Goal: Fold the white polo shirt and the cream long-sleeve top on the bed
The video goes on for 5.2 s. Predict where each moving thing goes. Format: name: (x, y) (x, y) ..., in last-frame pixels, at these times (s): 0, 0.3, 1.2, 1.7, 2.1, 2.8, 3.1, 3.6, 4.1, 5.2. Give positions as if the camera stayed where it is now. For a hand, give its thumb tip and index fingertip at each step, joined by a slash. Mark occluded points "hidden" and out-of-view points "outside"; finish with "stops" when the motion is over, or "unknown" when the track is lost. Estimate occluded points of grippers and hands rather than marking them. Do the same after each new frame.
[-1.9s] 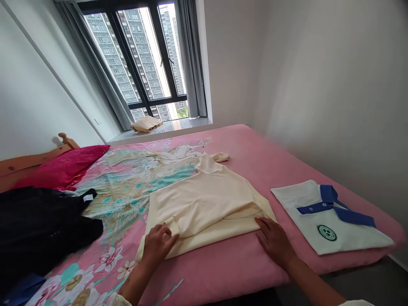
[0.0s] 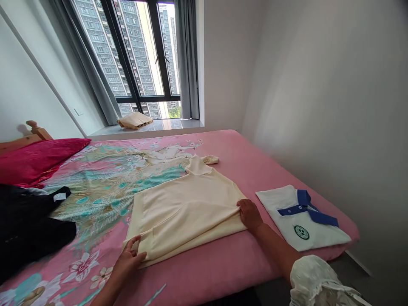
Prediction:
left hand: (149, 248)/(142, 236) (143, 245)/(139, 231) (134, 245)/(135, 236) (157, 241)/(161, 229) (165, 243)/(159, 228) (144, 262)/(152, 246) (145, 257)/(154, 247) (138, 262)/(151, 248) (169, 241)/(175, 229) (163, 247)/(159, 228)
right hand: (242, 209)/(238, 207) (240, 211)/(237, 213) (238, 225)/(234, 228) (181, 236)/(178, 223) (230, 217)/(232, 205) (244, 229)/(233, 217) (243, 222)/(239, 220) (248, 229)/(241, 228) (189, 231)/(185, 222) (217, 219)/(212, 206)

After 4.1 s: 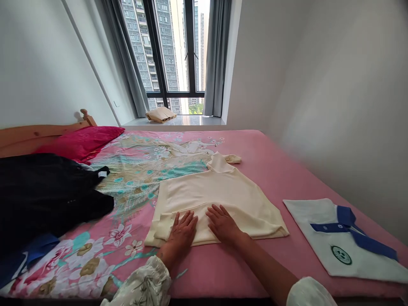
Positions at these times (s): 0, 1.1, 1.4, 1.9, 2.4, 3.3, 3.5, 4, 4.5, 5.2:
cream long-sleeve top: (213, 202) (207, 200) (206, 202) (212, 206) (216, 234) (210, 228) (210, 226) (210, 216) (208, 213) (209, 228)
left hand: (192, 228)/(197, 218) (185, 233)/(181, 215) (163, 244)/(175, 232) (157, 239)/(171, 230) (141, 287)/(164, 267) (172, 226)/(175, 214) (166, 212)/(168, 203) (164, 199)/(166, 190) (165, 201)/(165, 190) (156, 201)/(159, 203)
right hand: (211, 222)/(207, 213) (239, 217)/(235, 203) (286, 243)/(268, 227) (282, 235)/(266, 226) (287, 285)/(267, 264) (211, 246)/(207, 226) (210, 240)/(208, 223) (224, 174)/(224, 174) (226, 161)/(227, 162) (252, 178)/(253, 178)

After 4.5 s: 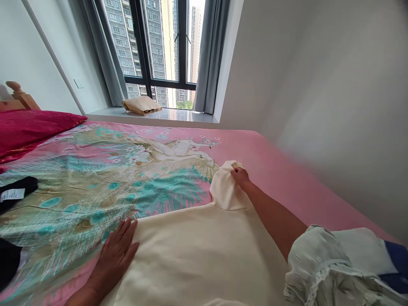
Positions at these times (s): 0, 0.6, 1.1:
cream long-sleeve top: (208, 267) outside outside
left hand: (133, 244)/(134, 222) (107, 262)/(115, 263) outside/(110, 303)
right hand: (229, 171)/(230, 173) (304, 223)/(297, 218) outside

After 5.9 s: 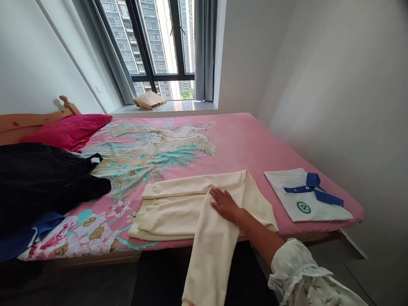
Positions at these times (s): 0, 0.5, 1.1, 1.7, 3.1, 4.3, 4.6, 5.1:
right hand: (212, 202)/(210, 191) (234, 185)/(228, 191) (232, 186)/(230, 185) (230, 178)/(231, 182) (236, 169)/(235, 169) (234, 173)/(234, 176) (238, 168)/(236, 170) (241, 183)/(238, 179)

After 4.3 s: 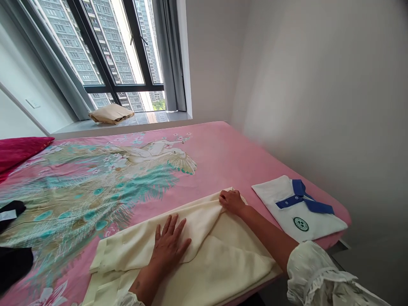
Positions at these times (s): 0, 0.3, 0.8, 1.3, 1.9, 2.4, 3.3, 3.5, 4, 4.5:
cream long-sleeve top: (189, 257) (188, 256) (185, 252) (192, 260) (198, 257) (187, 249) (192, 239) (185, 243) (188, 253) (186, 260)
left hand: (186, 240)/(184, 222) (189, 244)/(185, 224) (181, 249)/(179, 231) outside outside/(104, 302) (210, 257)/(216, 246) (223, 232)/(220, 236) (220, 226)/(219, 226) (200, 232)/(197, 224) (172, 264)/(177, 249)
right hand: (222, 197)/(222, 201) (226, 192)/(223, 193) (234, 218)/(229, 209) (299, 279)/(293, 272) (268, 265)/(265, 258) (283, 251)/(274, 252) (280, 249)/(269, 238) (281, 250)/(271, 243) (282, 249)/(273, 244) (221, 229)/(212, 227)

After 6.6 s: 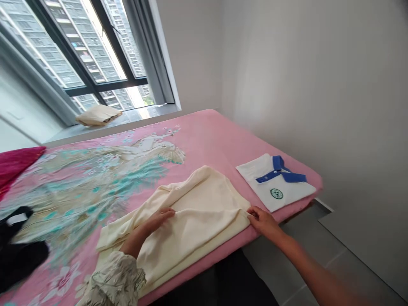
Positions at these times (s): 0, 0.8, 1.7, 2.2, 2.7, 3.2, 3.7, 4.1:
cream long-sleeve top: (177, 226) (174, 230) (172, 237) (173, 234) (174, 234) (171, 235) stops
left hand: (176, 213)/(175, 218) (179, 209)/(181, 218) (238, 271)/(234, 241) unknown
right hand: (248, 216)/(246, 215) (247, 216)/(245, 212) (226, 220)/(220, 219) (229, 228)/(225, 229) (226, 233)/(220, 235) (230, 233)/(221, 232) (218, 215)/(220, 217) (219, 215)/(219, 215)

